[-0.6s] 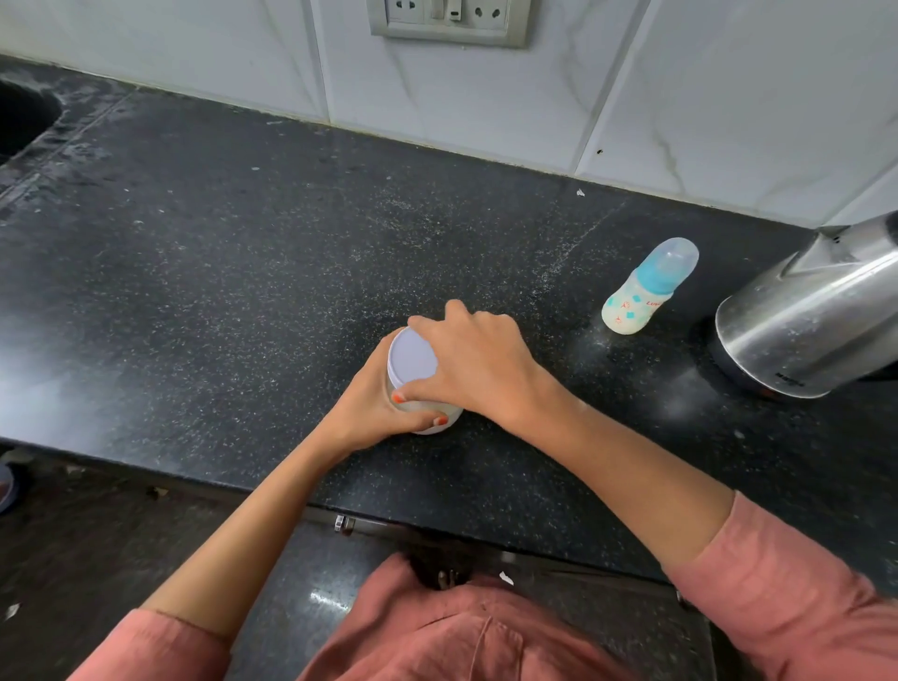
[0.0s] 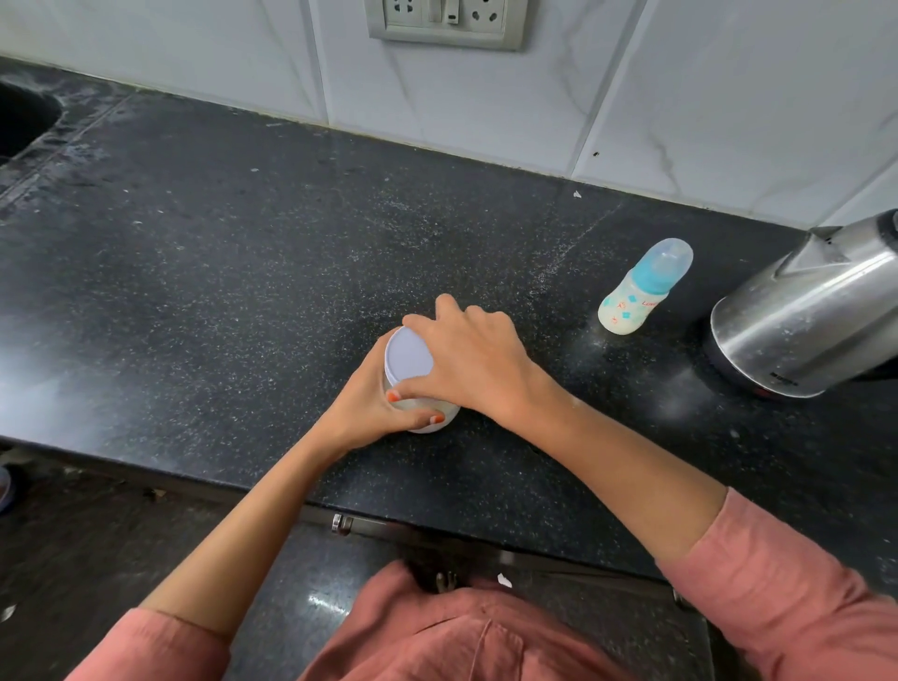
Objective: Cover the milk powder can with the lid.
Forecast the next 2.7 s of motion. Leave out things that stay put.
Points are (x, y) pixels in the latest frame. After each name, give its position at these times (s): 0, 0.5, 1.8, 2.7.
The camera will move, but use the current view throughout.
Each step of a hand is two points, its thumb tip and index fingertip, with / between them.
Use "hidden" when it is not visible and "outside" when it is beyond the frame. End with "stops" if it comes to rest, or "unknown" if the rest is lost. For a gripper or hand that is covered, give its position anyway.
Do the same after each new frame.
lavender round lid: (425, 359) (424, 359) (424, 353) (492, 232)
clear milk powder jar: (422, 397) (423, 399) (424, 391) (485, 267)
left hand: (442, 418)/(423, 330) (444, 415)/(425, 332) (416, 432)/(404, 344) (475, 292)/(472, 232)
right hand: (390, 385)/(410, 314) (417, 394)/(380, 331) (427, 426)/(446, 344) (489, 293)/(506, 241)

